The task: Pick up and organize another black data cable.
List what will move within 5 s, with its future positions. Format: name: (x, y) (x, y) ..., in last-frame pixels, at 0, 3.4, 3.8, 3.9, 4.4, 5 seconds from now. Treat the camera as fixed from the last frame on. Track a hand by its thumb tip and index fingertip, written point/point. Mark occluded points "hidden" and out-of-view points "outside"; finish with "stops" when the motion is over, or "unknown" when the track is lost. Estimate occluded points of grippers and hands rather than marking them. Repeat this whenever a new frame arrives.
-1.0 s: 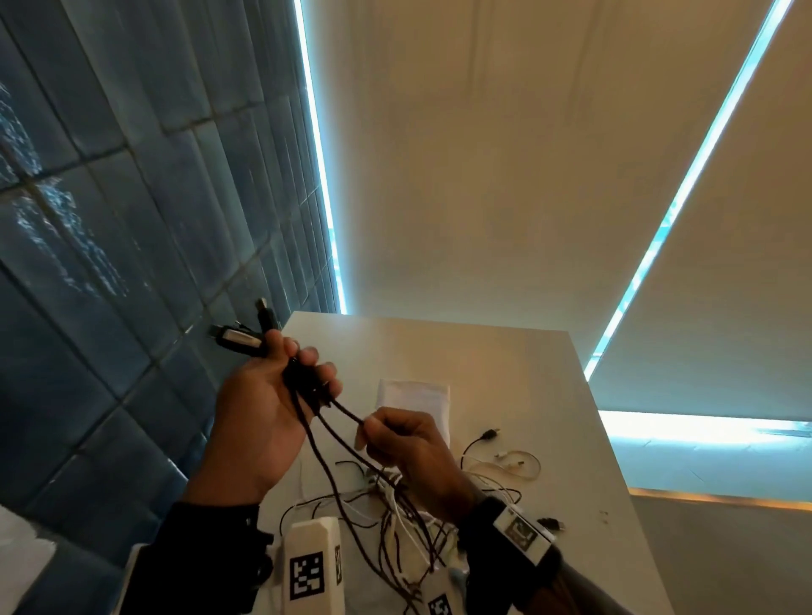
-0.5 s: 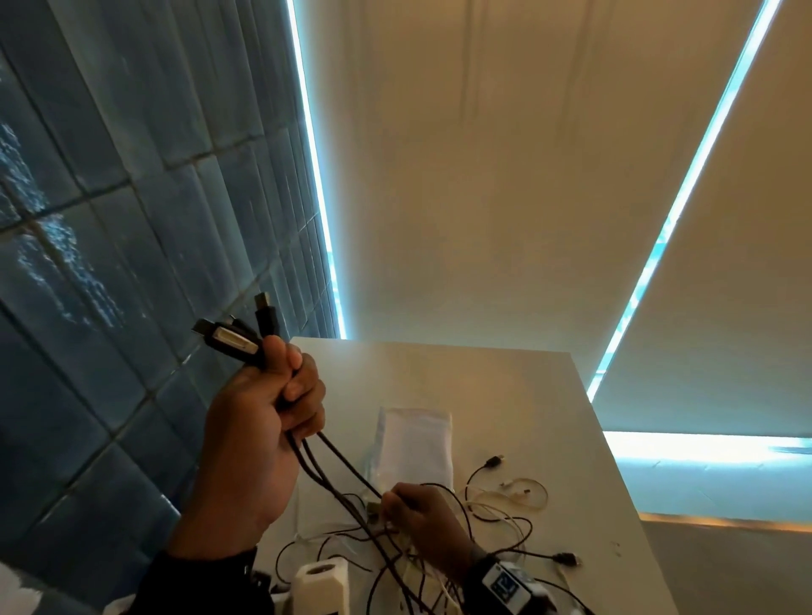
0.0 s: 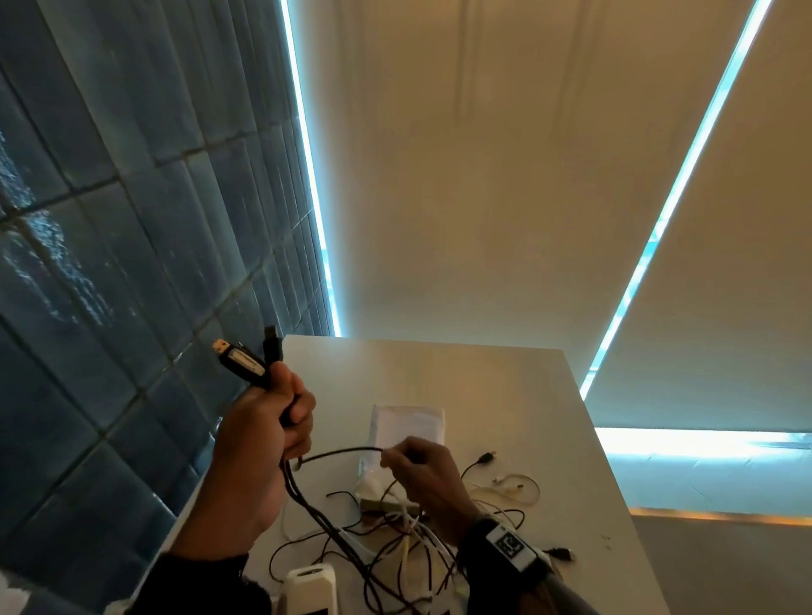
bunch of data cables: (284, 425) hidden hidden hidden hidden (392, 497)

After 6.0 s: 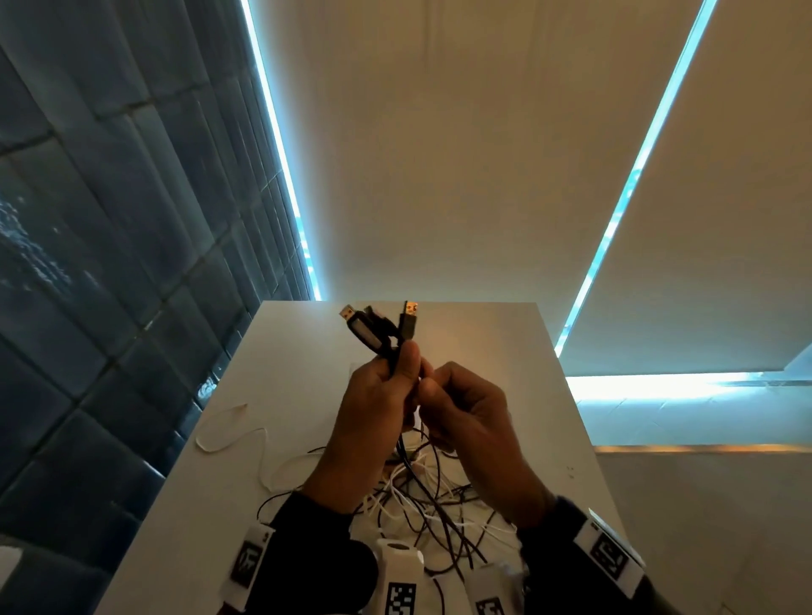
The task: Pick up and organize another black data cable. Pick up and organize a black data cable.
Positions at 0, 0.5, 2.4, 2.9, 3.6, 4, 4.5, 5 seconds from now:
bunch of data cables: (400, 425) (358, 391) (359, 473) (371, 453) (365, 408) (352, 409) (307, 415) (293, 376)
black data cable: (431, 450) (416, 412) hidden hidden hidden hidden hidden hidden
black data cable: hidden hidden (420, 573) (433, 445) (396, 400) (388, 415) (381, 387) (349, 390)
left hand: (414, 346)/(432, 376) (344, 299)/(365, 333) (348, 364)/(353, 404) (391, 377)/(388, 396) (363, 330)/(384, 365) (353, 321)/(361, 356) (300, 315)/(307, 341) (271, 302)/(282, 330)
right hand: (423, 385)/(417, 402) (419, 413)/(422, 437) outside (430, 411)/(408, 425) (401, 398)/(401, 428) (392, 411)/(395, 436) (393, 393)/(386, 408) (357, 391)/(352, 411)

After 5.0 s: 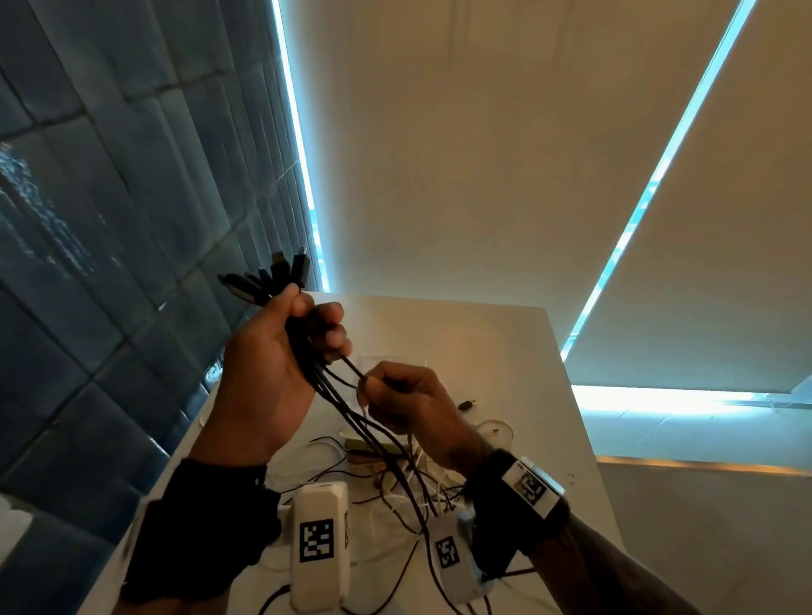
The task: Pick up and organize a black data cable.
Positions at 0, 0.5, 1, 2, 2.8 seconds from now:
bunch of data cables: (311, 361) (299, 371) (291, 404) (288, 366) (312, 355)
black data cable: (363, 379) (376, 414) (385, 363) (385, 427) (360, 370)
left hand: (293, 288)/(304, 316) (301, 278)/(295, 307) (300, 320)/(299, 336) (284, 270)/(281, 303) (281, 271)/(291, 301)
right hand: (369, 381)/(364, 401) (383, 418)/(381, 436) (394, 372)/(386, 384) (395, 429)/(391, 446) (369, 371)/(355, 386)

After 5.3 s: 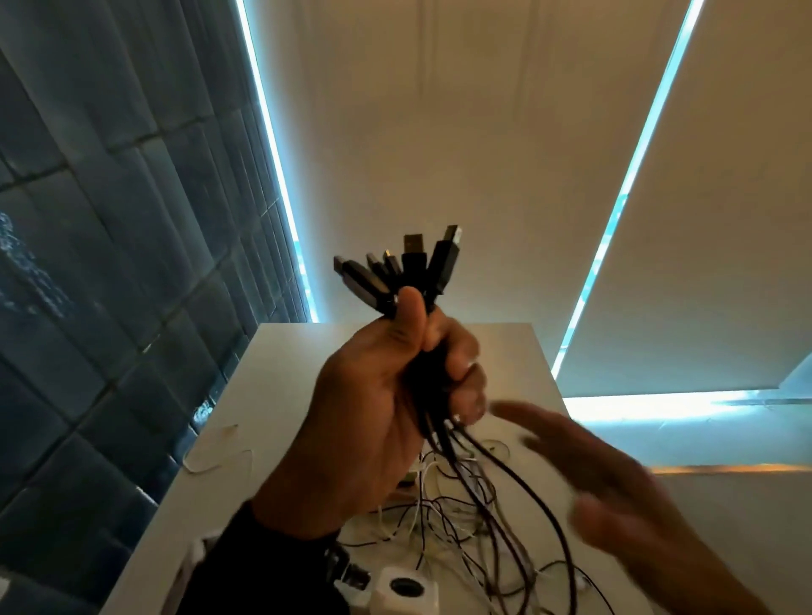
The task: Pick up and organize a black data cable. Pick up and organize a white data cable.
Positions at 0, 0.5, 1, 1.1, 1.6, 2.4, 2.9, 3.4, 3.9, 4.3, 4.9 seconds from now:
bunch of data cables: hidden (334, 416) (370, 447) (366, 450) (350, 455) (336, 440) (321, 406) (298, 389) (306, 409) (307, 391) (291, 410)
white data cable: hidden (537, 565) (537, 565) (542, 565) (496, 494) (373, 392) (372, 390) (374, 423) (352, 338) (344, 395) (365, 421)

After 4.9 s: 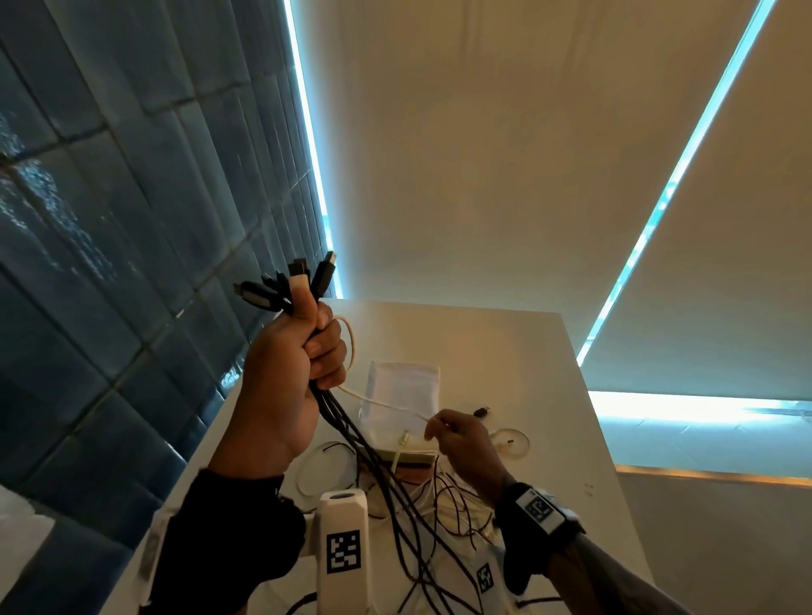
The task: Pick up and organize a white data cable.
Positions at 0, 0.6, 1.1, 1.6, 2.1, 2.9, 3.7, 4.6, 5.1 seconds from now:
bunch of data cables: (320, 391) (333, 376) (313, 377) (323, 381) (318, 371) (328, 376) (299, 376) (348, 381) (381, 383)
white data cable: (393, 407) (362, 376) (377, 397) (369, 313) (366, 384) (357, 353) (402, 381) (410, 390) (415, 396)
left hand: (297, 280)/(321, 329) (297, 289)/(326, 323) (282, 269)/(306, 319) (307, 294)/(333, 325) (290, 271)/(313, 318) (315, 297)/(358, 328) (289, 277)/(306, 316) unknown
right hand: (434, 423)/(427, 440) (385, 394)/(379, 409) (412, 424)/(410, 444) (394, 329)/(388, 340) (396, 402)/(391, 421) (374, 367)/(370, 379) (462, 406)/(462, 426) unknown

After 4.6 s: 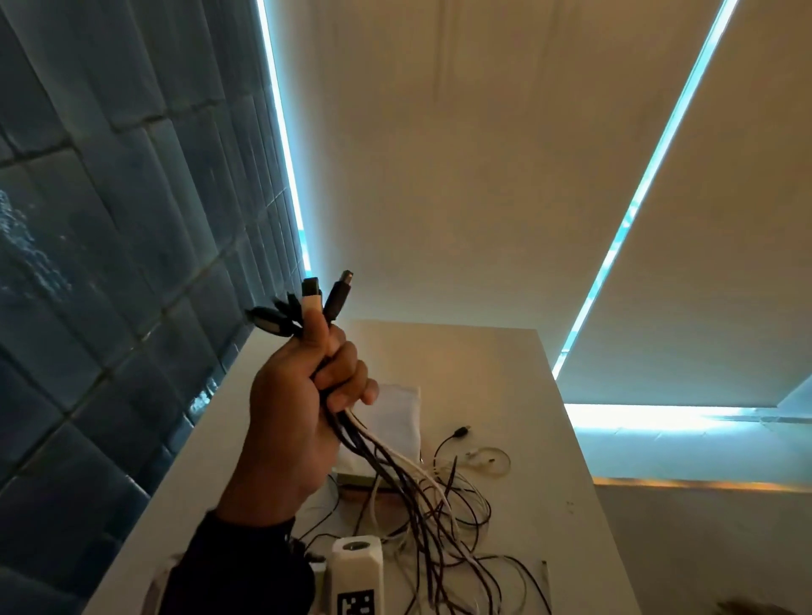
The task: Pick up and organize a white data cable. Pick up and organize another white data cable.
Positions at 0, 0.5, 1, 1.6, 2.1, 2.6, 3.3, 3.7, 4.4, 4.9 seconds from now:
bunch of data cables: (329, 411) (363, 414) (329, 399) hidden hidden hidden (374, 454) (364, 431) (327, 402) (310, 428)
white data cable: (391, 417) (398, 426) (464, 463) hidden hidden hidden hidden hidden hidden hidden
white data cable: hidden hidden hidden hidden hidden hidden (410, 399) (387, 380) (381, 434) (381, 348)

